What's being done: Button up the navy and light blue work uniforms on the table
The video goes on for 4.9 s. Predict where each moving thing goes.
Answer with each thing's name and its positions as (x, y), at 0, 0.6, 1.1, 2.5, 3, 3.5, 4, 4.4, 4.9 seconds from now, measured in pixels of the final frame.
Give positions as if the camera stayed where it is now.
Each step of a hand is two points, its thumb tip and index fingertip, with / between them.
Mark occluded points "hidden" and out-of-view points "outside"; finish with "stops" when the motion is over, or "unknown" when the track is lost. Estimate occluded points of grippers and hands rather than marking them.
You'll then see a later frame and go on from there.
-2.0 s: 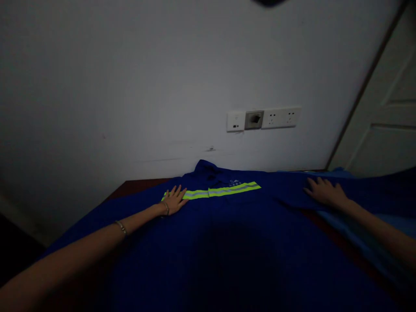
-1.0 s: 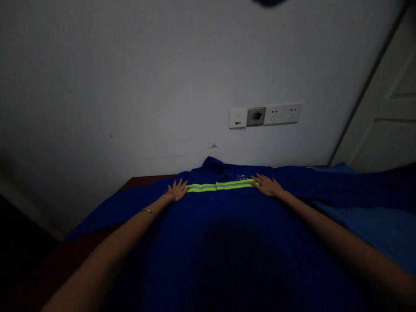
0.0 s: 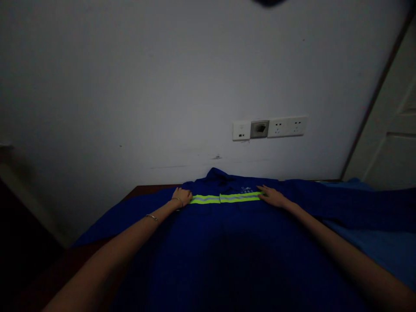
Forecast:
navy work jacket with reflective stripe: (222, 237) (222, 237) (222, 220) (221, 215) stops
left hand: (192, 194)/(191, 194) (206, 167)/(208, 167) (212, 171)/(209, 171) (211, 161)/(213, 164) (207, 161)/(210, 163) (210, 162)/(207, 159) (209, 171)/(207, 169) (204, 171)/(209, 170) (200, 171)/(202, 171)
right hand: (259, 195)/(257, 187) (230, 170)/(227, 164) (228, 175)/(226, 171) (227, 170)/(226, 167) (232, 168)/(230, 166) stops

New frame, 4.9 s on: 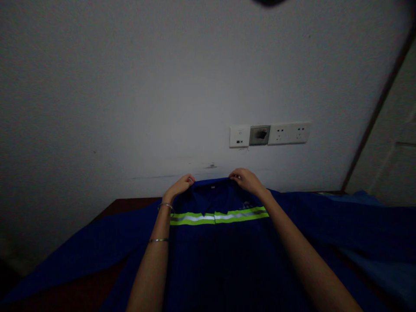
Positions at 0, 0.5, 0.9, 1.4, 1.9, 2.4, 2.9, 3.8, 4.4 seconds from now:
navy work jacket with reflective stripe: (218, 251) (219, 252) (218, 253) (218, 254) (219, 256) (216, 258) (215, 261) stops
left hand: (192, 183)/(194, 183) (205, 182)/(202, 180) (203, 189)/(202, 185) (202, 183)/(201, 185) (203, 177)/(201, 179) (202, 171)/(198, 174) (200, 171)/(201, 170) (199, 176)/(201, 177) (196, 183)/(196, 182)
right hand: (232, 178)/(229, 179) (232, 176)/(230, 176) (233, 175)/(231, 176) (219, 184)/(218, 176) (202, 199)/(201, 192) (201, 195)/(202, 192) (204, 203)/(205, 195) (224, 189)/(233, 180) (235, 188)/(235, 186)

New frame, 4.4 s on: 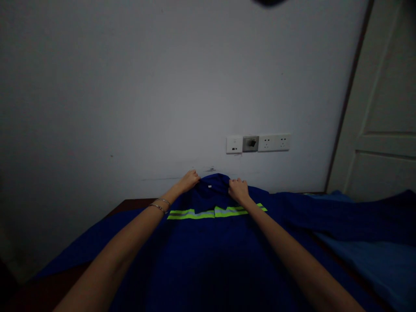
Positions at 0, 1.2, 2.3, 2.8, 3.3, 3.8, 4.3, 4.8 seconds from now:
left hand: (199, 182)/(199, 182) (197, 179)/(197, 180) (195, 181)/(197, 179) (191, 181)/(196, 179) (198, 185)/(198, 190) (198, 189)/(196, 184) (212, 202)/(215, 202) (207, 206)/(210, 207)
right hand: (231, 186)/(231, 185) (228, 182)/(227, 182) (231, 180)/(231, 177) (232, 181)/(229, 177) (232, 179)/(234, 178) (228, 183)/(234, 182) (226, 198)/(222, 196) (224, 203)/(216, 202)

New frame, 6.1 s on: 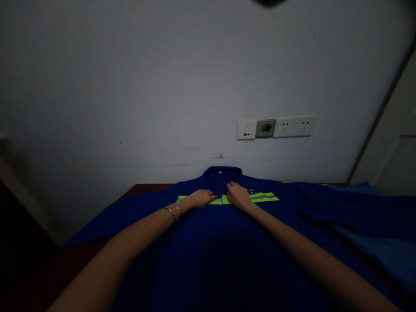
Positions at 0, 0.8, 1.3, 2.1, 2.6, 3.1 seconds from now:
right hand: (229, 192)/(228, 189) (242, 173)/(249, 169) (245, 172)/(243, 169) (241, 171)/(242, 172) (240, 172)/(242, 171) (236, 177)/(239, 171)

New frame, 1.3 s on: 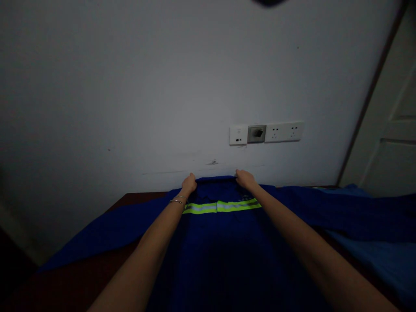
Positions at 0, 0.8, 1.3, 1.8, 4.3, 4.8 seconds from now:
navy work jacket with reflective stripe: (219, 244) (220, 242) (220, 244) (220, 246) hidden (216, 253)
left hand: (194, 183)/(193, 178) (196, 180)/(195, 181) (198, 181)/(194, 182) (203, 182)/(201, 190) unknown
right hand: (239, 177)/(237, 174) (235, 176)/(236, 177) (234, 178)/(236, 176) (230, 183)/(233, 177) (184, 240)/(180, 233) (184, 240)/(181, 232)

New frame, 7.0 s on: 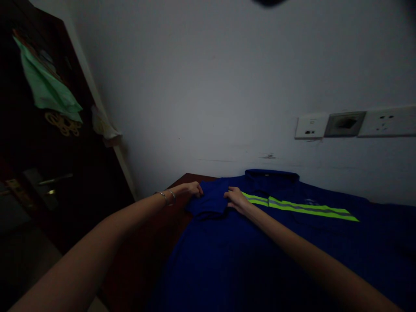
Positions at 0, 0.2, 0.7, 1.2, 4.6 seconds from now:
navy work jacket with reflective stripe: (263, 241) (263, 242) (264, 245) (262, 251) (266, 253)
left hand: (198, 198)/(202, 197) (197, 199)/(202, 199) (200, 186)/(199, 186) (225, 164)/(225, 165) (206, 208)/(207, 205)
right hand: (225, 198)/(222, 190) (225, 199)/(223, 190) (228, 199)/(227, 189) (233, 176)/(238, 168) outside

